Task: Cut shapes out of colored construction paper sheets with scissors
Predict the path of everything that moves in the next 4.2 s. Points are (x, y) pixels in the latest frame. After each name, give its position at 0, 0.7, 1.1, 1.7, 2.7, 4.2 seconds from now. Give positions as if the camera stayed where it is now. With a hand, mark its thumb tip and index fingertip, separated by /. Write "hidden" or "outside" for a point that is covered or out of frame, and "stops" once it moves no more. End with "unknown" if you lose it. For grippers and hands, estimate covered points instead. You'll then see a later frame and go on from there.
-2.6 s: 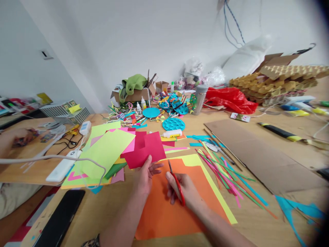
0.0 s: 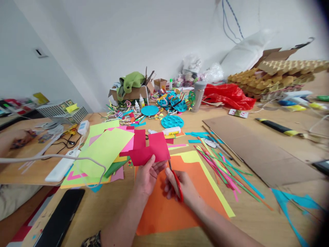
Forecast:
left hand: (156, 156)/(158, 154) (160, 158)/(158, 158) (159, 159)/(156, 157) (156, 157)/(158, 161) (155, 157)/(161, 161) (159, 158)/(161, 159)
right hand: (165, 167)/(166, 185) (165, 168)/(166, 186) (164, 169)/(165, 188) (162, 172)/(163, 189) (164, 169)/(167, 192) (165, 168)/(168, 188)

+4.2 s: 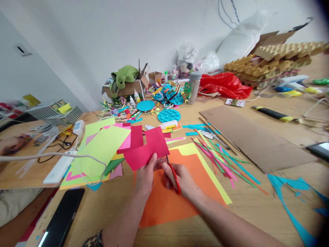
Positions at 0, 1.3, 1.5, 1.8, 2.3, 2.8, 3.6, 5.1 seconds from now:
left hand: (156, 153)/(159, 154) (157, 154)/(160, 155) (157, 153)/(160, 155) (157, 154)/(160, 155) (158, 154)/(160, 156) (159, 155)/(159, 153) (159, 155)/(160, 154) (161, 158)/(163, 170)

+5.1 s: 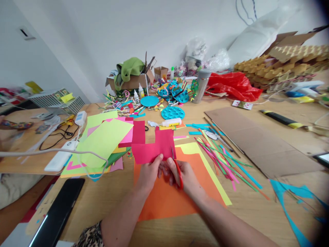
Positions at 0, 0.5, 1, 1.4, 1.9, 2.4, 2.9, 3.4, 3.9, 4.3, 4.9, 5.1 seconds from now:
left hand: (163, 154)/(165, 167) (163, 154)/(165, 165) (164, 155)/(167, 167) (163, 155)/(167, 166) (164, 155)/(167, 166) (164, 155)/(168, 167) (164, 156)/(168, 169) stops

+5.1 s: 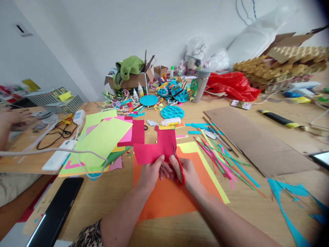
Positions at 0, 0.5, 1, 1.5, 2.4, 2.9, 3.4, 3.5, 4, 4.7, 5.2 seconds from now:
right hand: (169, 155)/(172, 175) (169, 155)/(171, 174) (170, 155)/(173, 173) (171, 154)/(173, 173) (172, 154)/(173, 173) (173, 153)/(175, 172) (174, 152)/(176, 172) (174, 152)/(176, 171) stops

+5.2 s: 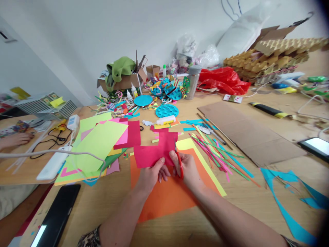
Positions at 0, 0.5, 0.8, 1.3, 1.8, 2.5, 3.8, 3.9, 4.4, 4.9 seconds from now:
red-handled scissors: (178, 158) (180, 157) (180, 157) (183, 157) (184, 155) (185, 150) (180, 153) (182, 153) (173, 156) (175, 152)
notched crimson paper sheet: (156, 151) (158, 152) (158, 152) (159, 153) (160, 153) (143, 147) stops
thin crimson paper strip: hidden hidden hidden hidden hidden (179, 158) (173, 141) stops
left hand: (165, 158)/(167, 173) (165, 159)/(169, 175) (166, 159)/(169, 174) (168, 161)/(171, 176) (167, 161)/(170, 176) (154, 151)/(156, 160) (155, 152)/(152, 150) stops
right hand: (169, 151)/(174, 168) (171, 150)/(175, 166) (172, 149)/(174, 167) (176, 146)/(175, 166) (178, 144)/(177, 164) (179, 152)/(185, 150) (184, 157)/(180, 155) (186, 156)/(183, 155) (178, 158)/(175, 156) (178, 155)/(175, 153)

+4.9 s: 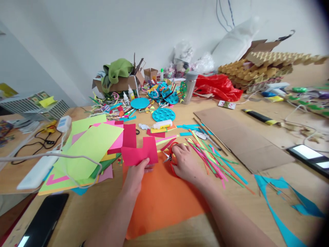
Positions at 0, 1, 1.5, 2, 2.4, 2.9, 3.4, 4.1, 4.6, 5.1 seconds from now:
red-handled scissors: (171, 158) (175, 165) (175, 165) (177, 167) (191, 159) (174, 172) (168, 179) stops
notched crimson paper sheet: (141, 153) (146, 153) (147, 153) (146, 157) (139, 152) (138, 153) (133, 152) (140, 155) (141, 155) (133, 153)
left hand: (150, 158)/(147, 155) (156, 158)/(154, 159) (150, 156)/(147, 155) (155, 161)/(157, 166) (150, 156)/(150, 161) (148, 155)/(150, 159) (144, 153)/(147, 155) (148, 156)/(152, 159) (150, 157)/(153, 160) (144, 153)/(146, 156)
right hand: (174, 161)/(171, 159) (162, 162)/(166, 164) (163, 162)/(168, 163) (165, 162)/(168, 165) (181, 151)/(180, 152) (163, 163)/(165, 178) (155, 173)/(162, 184) (156, 168)/(160, 186) stops

